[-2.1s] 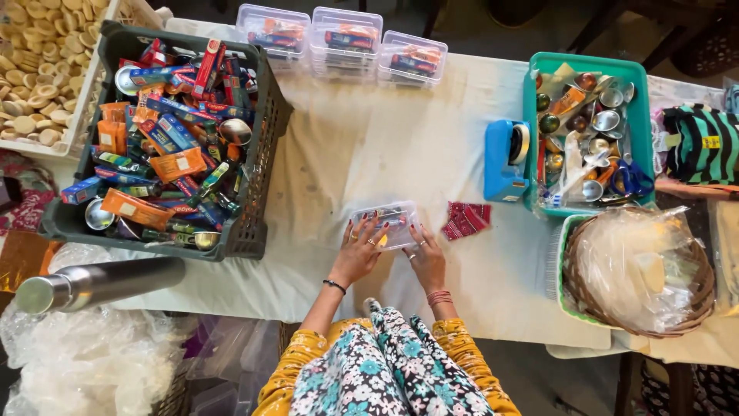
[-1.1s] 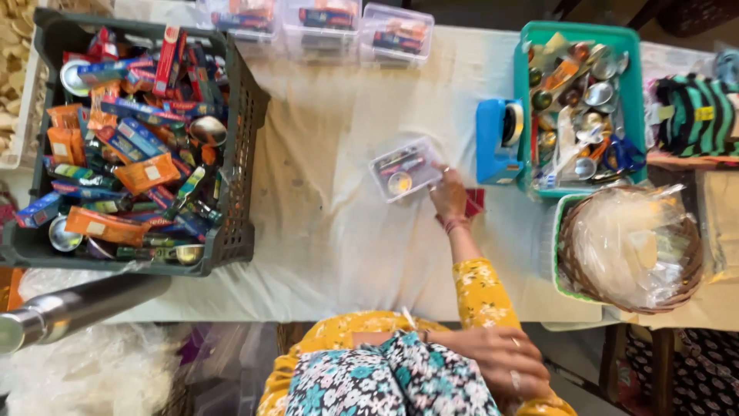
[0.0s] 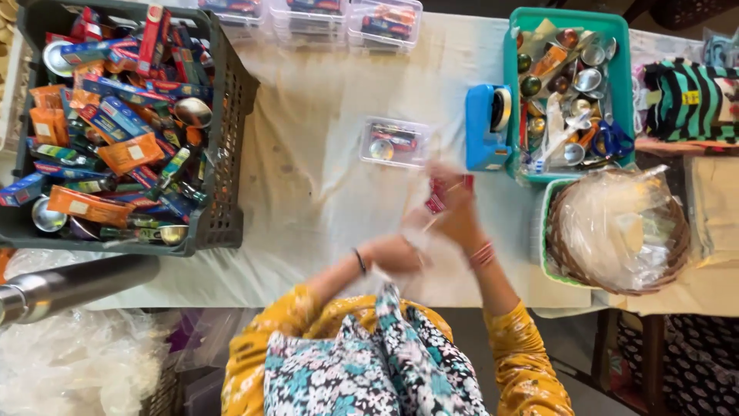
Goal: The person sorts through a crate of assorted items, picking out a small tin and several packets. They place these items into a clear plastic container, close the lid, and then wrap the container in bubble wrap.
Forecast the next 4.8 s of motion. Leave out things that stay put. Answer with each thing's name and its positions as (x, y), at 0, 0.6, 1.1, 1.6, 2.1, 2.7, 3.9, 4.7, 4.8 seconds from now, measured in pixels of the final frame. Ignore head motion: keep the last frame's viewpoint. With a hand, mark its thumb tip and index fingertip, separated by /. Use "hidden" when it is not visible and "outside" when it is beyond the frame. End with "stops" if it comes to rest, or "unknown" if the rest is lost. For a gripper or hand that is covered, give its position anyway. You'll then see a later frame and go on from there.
clear plastic container with lid: (394, 143) (394, 143) (371, 142) (366, 182) (373, 182) (377, 181) (390, 182) stops
sheet of bubble wrap: hidden hidden hidden hidden hidden (75, 362) (286, 272) (376, 232) (370, 238)
left hand: (411, 266)/(405, 266) (370, 213)/(368, 210) (239, 354)/(233, 356) (121, 358)/(78, 404) (67, 383)/(64, 386) (149, 343)/(117, 356) (103, 335)/(60, 378) (356, 231)/(340, 201) (338, 225)/(342, 222)
right hand: (409, 214)/(432, 170) (320, 327)/(305, 315) (397, 164)/(403, 133) (393, 207)/(398, 178) (394, 209)/(398, 182) (392, 211)/(397, 183) (351, 249)/(335, 238) (409, 221)/(403, 215) (401, 226)/(399, 213)

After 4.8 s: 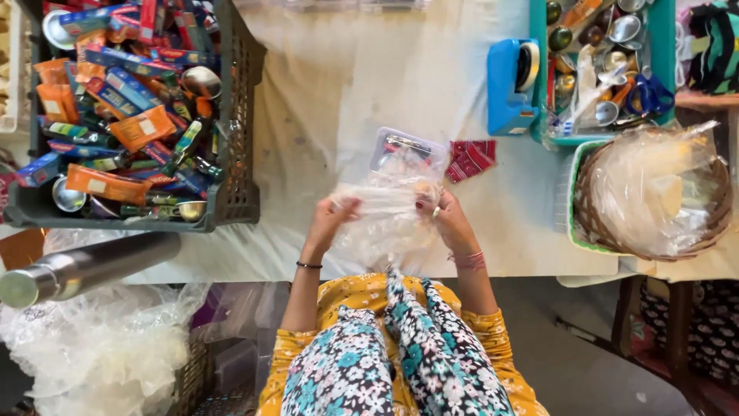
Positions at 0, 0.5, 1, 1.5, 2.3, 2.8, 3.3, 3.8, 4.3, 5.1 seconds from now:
sheet of bubble wrap: (387, 216) (366, 216) (380, 210) (370, 207) (383, 178) (375, 178) (368, 185) (375, 174) (374, 175) (353, 179)
left hand: (354, 203)/(358, 201) (369, 208)/(322, 160) (325, 181)/(327, 187) (312, 176)/(318, 179) (354, 209)/(357, 211) (315, 204)/(318, 202) (388, 191)/(385, 164) (397, 180)/(386, 161) (388, 173)/(380, 139) (371, 182)/(325, 161)
right hand: (419, 203)/(417, 190) (409, 196)/(409, 190) (455, 172)/(451, 169) (433, 191)/(427, 187) (411, 209)/(409, 203) (435, 198)/(427, 197) (425, 203)/(444, 192) (417, 138)/(419, 141) (432, 128)/(425, 133) (428, 161)/(440, 146)

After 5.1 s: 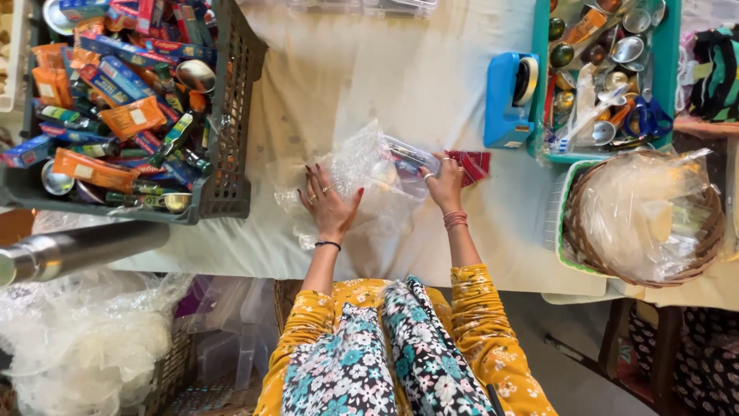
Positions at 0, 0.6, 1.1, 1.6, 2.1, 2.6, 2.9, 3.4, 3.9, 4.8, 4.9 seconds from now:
clear plastic container with lid: (409, 166) (458, 166) (377, 192) (375, 187) (378, 183) (379, 191) (378, 195) (374, 193) (378, 177) (386, 195) (386, 195)
sheet of bubble wrap: (344, 185) (350, 188) (360, 195) (368, 182) (366, 183) (366, 201) (367, 204) (364, 202) (366, 191) (374, 198) (376, 195)
left hand: (362, 189)/(317, 165) (402, 220)/(366, 177) (371, 223)/(348, 203) (370, 234)/(343, 212) (365, 232)/(336, 210) (327, 220)/(310, 217) (327, 224)/(312, 222) (322, 226)/(313, 220) (331, 218)/(325, 218) (347, 229)/(332, 224) (346, 230)/(331, 225)
right hand: (422, 170)/(435, 155) (465, 195)/(476, 178) (391, 220)/(387, 190) (386, 212)/(375, 194) (378, 215)/(376, 193) (383, 226)/(376, 203) (381, 226)/(375, 206) (379, 228)/(374, 208) (384, 214)/(381, 196) (384, 226)/(387, 212) (385, 226)/(387, 212)

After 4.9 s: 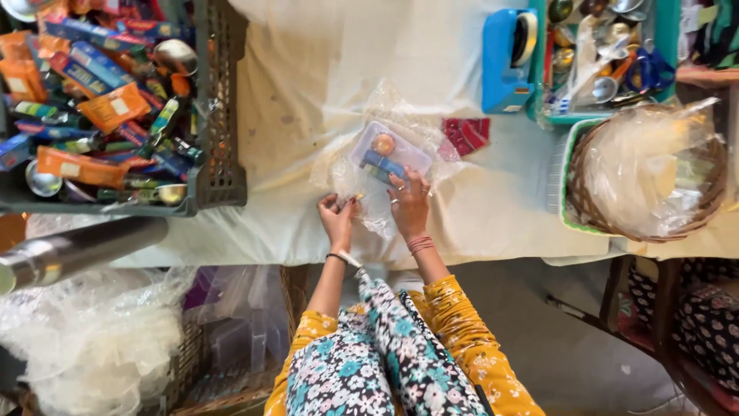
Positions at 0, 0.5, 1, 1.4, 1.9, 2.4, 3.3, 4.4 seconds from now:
clear plastic container with lid: (391, 156) (402, 144) (406, 131) (393, 147) (399, 140) (403, 140) (403, 140) (400, 145)
sheet of bubble wrap: (379, 162) (381, 167) (380, 149) (386, 156) (394, 158) (394, 162) (382, 151) (389, 158)
left hand: (350, 200)/(335, 196) (353, 203)/(334, 199) (351, 194)/(337, 191) (357, 200)/(339, 192) (367, 213)/(356, 214) (357, 165)/(336, 152) (342, 113)/(330, 108) (393, 177)/(409, 121)
right hand: (391, 191)/(393, 175) (405, 184)/(406, 169) (404, 178)/(423, 125) (391, 193)/(412, 148) (406, 181)/(416, 135) (403, 233)/(402, 207) (429, 153)/(429, 144) (425, 98)/(421, 96)

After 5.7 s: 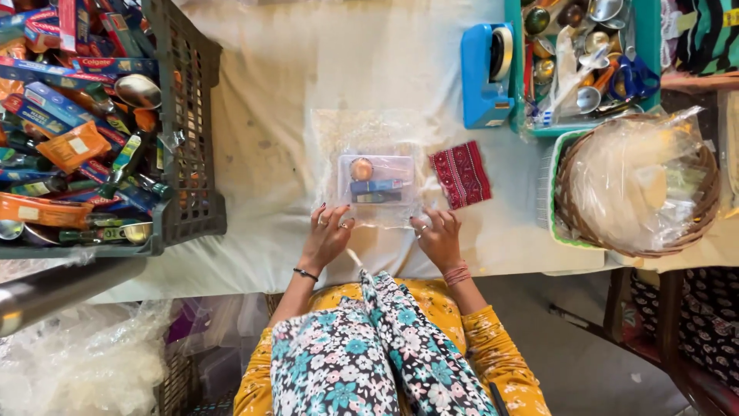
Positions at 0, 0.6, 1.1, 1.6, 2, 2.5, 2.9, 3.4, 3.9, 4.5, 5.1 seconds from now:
left hand: (348, 227)/(348, 222) (352, 199)/(347, 196) (350, 193)/(341, 193) (343, 187)/(342, 182) (386, 192)/(375, 178) (380, 191)/(376, 188) (384, 194)/(378, 190) (381, 193)/(378, 188) (380, 182)/(377, 180) (382, 174)/(371, 151) (367, 165)/(368, 146)
right hand: (418, 227)/(412, 221) (422, 196)/(422, 199) (396, 207)/(399, 195) (394, 208)/(386, 196) (395, 207)/(393, 199) (393, 159)/(390, 143) (386, 142)/(385, 137) (390, 186)/(384, 174) (389, 199)/(384, 183) (391, 196)/(393, 177) (388, 207)/(387, 178)

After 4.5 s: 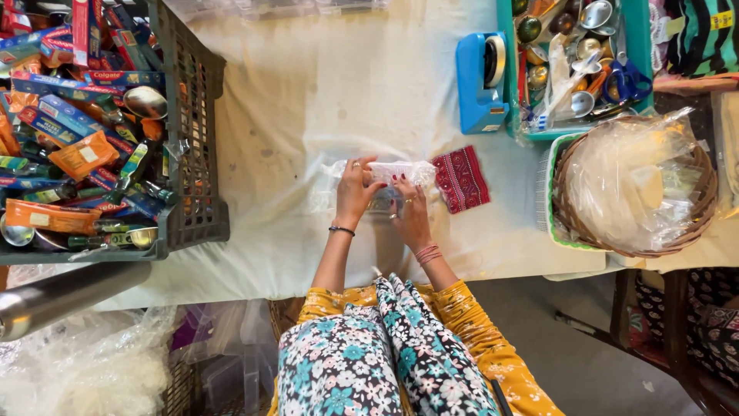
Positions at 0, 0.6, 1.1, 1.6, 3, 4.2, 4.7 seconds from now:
clear plastic container with lid: (382, 185) (385, 186) (381, 188) (369, 185) (365, 194) (365, 195) (367, 200)
sheet of bubble wrap: (380, 183) (382, 184) (383, 185) (368, 196) (364, 202) stops
left hand: (385, 182)/(374, 159) (370, 173)/(371, 155) (368, 188)/(351, 177) (362, 178)/(352, 165) (363, 180)/(354, 171) (358, 192)/(367, 178) (360, 183)/(361, 175)
right hand: (394, 203)/(396, 185) (392, 214)/(390, 186) (402, 187)/(407, 178) (380, 192)/(391, 169) (380, 183)/(381, 171) (377, 176)/(373, 170) (374, 183)/(371, 177)

